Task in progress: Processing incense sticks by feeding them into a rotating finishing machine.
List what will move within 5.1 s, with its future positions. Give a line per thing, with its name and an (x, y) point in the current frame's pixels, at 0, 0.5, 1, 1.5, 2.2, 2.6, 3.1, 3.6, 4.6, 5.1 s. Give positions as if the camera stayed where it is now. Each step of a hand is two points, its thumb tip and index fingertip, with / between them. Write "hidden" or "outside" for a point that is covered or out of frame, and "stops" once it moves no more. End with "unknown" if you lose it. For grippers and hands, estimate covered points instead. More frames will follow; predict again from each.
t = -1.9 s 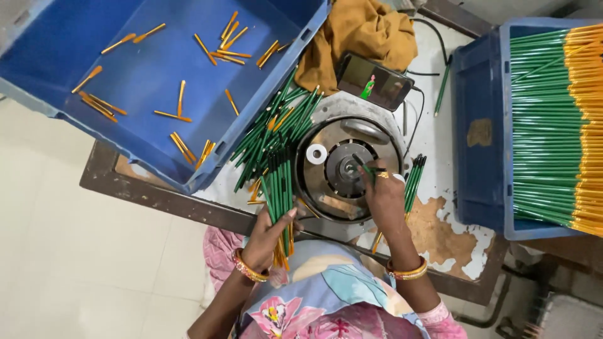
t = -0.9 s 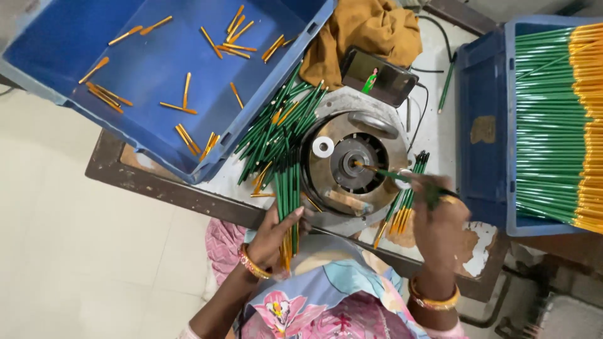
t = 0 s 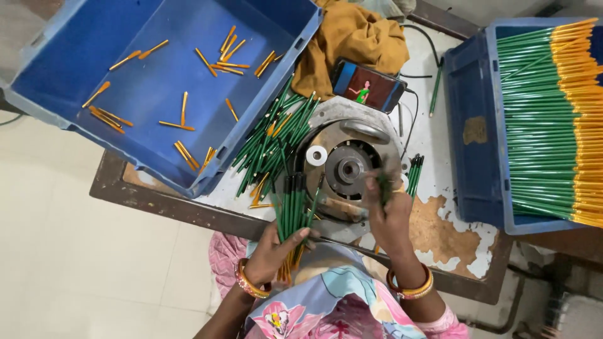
bundle of green sticks with gold tips: (292, 224) (263, 190) (272, 213) (285, 224) (286, 218) (274, 217) (300, 230) (283, 217) (300, 226) (284, 213)
bunch of green sticks with gold tips and black ends: (384, 184) (439, 196) (366, 181) (387, 187) (363, 183) (363, 183) (338, 221) (361, 181) (352, 221) (366, 180)
left hand: (303, 229)/(309, 227) (280, 194)/(278, 190) (282, 212)/(285, 206) (297, 229)/(300, 219) (298, 226)/(300, 210) (284, 219)/(282, 205) (308, 234)/(308, 221) (292, 217)/(293, 210) (309, 239)/(310, 222) (294, 220)/(295, 210)
right hand: (362, 181)/(364, 174) (419, 188)/(421, 188) (366, 191)/(371, 172) (363, 193)/(365, 181) (365, 189)/(371, 183) (361, 187)/(366, 178) (330, 225)/(337, 212) (367, 190)/(370, 172) (342, 226)/(346, 211) (367, 190)/(368, 174)

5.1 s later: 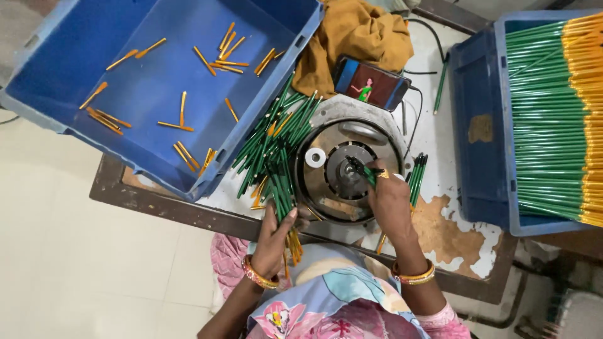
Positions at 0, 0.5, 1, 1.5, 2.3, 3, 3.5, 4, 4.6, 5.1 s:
bundle of green sticks with gold tips: (285, 207) (284, 215) (283, 213) (287, 213) (294, 219) (276, 207) (299, 226) (285, 216) (293, 217) (294, 208)
bunch of green sticks with gold tips and black ends: (367, 174) (364, 173) (422, 202) (367, 180) (386, 205) (359, 180) (339, 216) (358, 189) (360, 180) (376, 201)
left hand: (295, 214)/(295, 204) (298, 221)/(298, 208) (300, 218)/(302, 207) (297, 220)/(300, 208) (306, 227)/(310, 216) (289, 218)/(289, 201) (308, 236)/(307, 222) (296, 221)/(297, 209) (297, 224)/(301, 212) (303, 223)/(306, 218)
right hand: (368, 184)/(369, 168) (365, 184)/(371, 174) (391, 197)/(396, 190) (365, 189)/(369, 171) (362, 211)/(366, 199) (358, 186)/(365, 175) (330, 221)/(342, 208) (361, 198)/(366, 172) (359, 189)/(364, 171) (357, 192)/(360, 189)

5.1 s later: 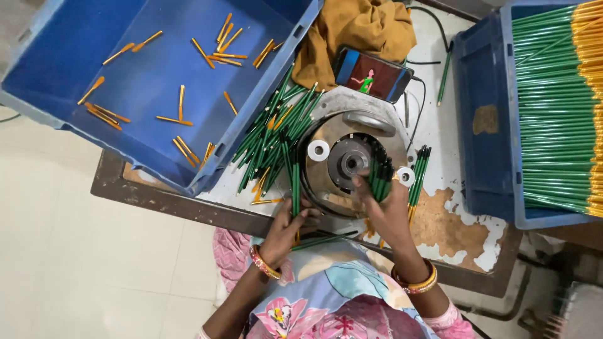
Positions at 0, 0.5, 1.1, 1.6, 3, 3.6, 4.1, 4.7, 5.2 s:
bunch of green sticks with gold tips and black ends: (379, 188) (403, 214) (464, 191) (364, 168) hidden hidden hidden hidden hidden
few green sticks with gold tips: (318, 241) (318, 241) (306, 218) (310, 223) (307, 197) (343, 225) (278, 188) (286, 190) (329, 211)
left hand: (305, 211)/(308, 206) (300, 206)/(305, 201) (301, 224)/(297, 214) (301, 235)/(298, 224) (301, 200)/(305, 185) (327, 234)/(331, 226) (292, 196)/(300, 190) (295, 202)/(301, 191) (315, 229)/(315, 220)
right hand: (359, 180)/(362, 177) (370, 214)/(370, 210) (425, 175)/(431, 177) (369, 177)/(374, 155) (533, 144)/(536, 157) (362, 211)/(359, 209) (408, 172)/(405, 168) (365, 158)/(368, 154) (357, 201)/(365, 201)

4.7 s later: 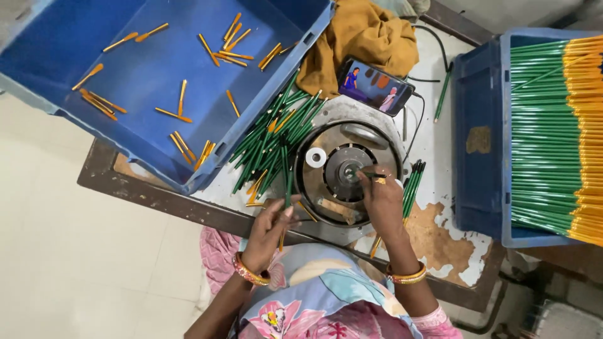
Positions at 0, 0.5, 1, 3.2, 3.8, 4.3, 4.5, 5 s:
blue plastic bin with loose gold brush tips: (165, 74) (165, 74) (144, 73) (156, 107) stops
few green sticks with gold tips: (286, 200) (330, 220) (364, 177) hidden hidden hidden hidden hidden
bunch of bare green sticks: hidden hidden hidden (238, 139) (235, 128) (258, 176) (317, 220) (334, 251)
left hand: (289, 212)/(295, 201) (309, 239)/(308, 231) (222, 158)/(200, 148) (236, 142)/(214, 123) (220, 131)/(216, 123) (270, 174)/(270, 186) (326, 231)/(327, 236) (345, 261)/(354, 244)
right hand: (360, 172)/(363, 168) (350, 213)/(358, 214) (359, 177)/(367, 176) (504, 204)/(509, 209) (506, 212)/(506, 216) (388, 185)/(403, 163) (330, 180)/(347, 139) (359, 226)/(356, 216)

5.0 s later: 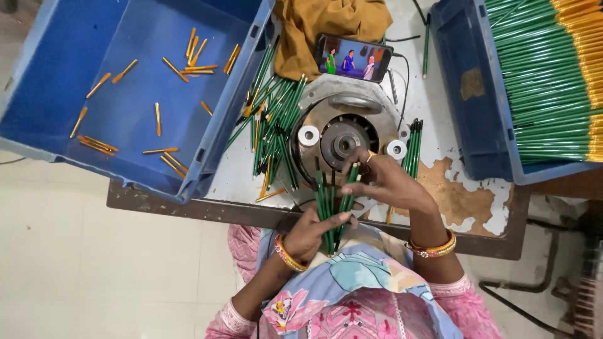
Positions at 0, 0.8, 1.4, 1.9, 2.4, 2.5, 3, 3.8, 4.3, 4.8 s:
bunch of bare green sticks: (332, 209) (318, 178) (366, 223) (389, 224) (423, 192) (424, 194) (416, 201) (438, 200) (430, 191) (368, 153)
gold brush tip: (265, 186) (265, 186) (265, 186) (265, 186) (265, 186) (256, 192) (229, 176) (319, 172) (345, 160) hidden
left hand: (343, 216)/(352, 201) (321, 173)/(333, 163) (376, 260)/(379, 256) (261, 209)/(258, 195) (257, 214)/(255, 203) (257, 220)/(256, 208) (240, 186)/(228, 173) (327, 178)/(334, 175) (355, 159)/(374, 168) (284, 196)/(286, 189)
right hand: (346, 179)/(344, 171) (363, 181)/(365, 173) (358, 219)/(359, 204) (391, 199)/(383, 204) (425, 163)/(412, 161) (426, 167)/(415, 164) (414, 174)/(412, 177) (421, 184)/(425, 184) (400, 178)/(407, 176) (356, 155)/(358, 146)

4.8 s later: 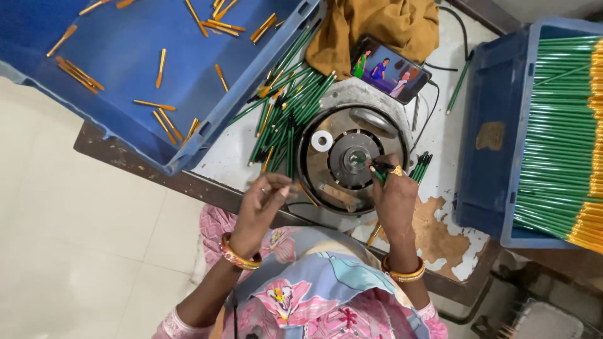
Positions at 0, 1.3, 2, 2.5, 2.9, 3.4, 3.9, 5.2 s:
bunch of bare green sticks: (383, 170) (589, 186) (397, 247) (440, 215) (446, 219) (440, 219) (436, 222) (381, 174)
gold brush tip: (287, 188) (264, 177) (319, 176) (328, 200) (332, 199) (331, 203) (332, 211) hidden
left hand: (291, 193)/(293, 186) (265, 179)/(270, 165) (309, 167)/(315, 157) (333, 202)/(337, 191) (335, 201)/(342, 193) (336, 206)/(344, 198) (341, 212)/(346, 205) (292, 178)/(291, 176)
right hand: (371, 170)/(377, 161) (578, 174)/(578, 156) (401, 224)/(394, 231) (443, 195)/(435, 194) (449, 197)/(442, 198) (440, 196)/(433, 196) (424, 205)/(421, 207) (374, 172)/(378, 162)

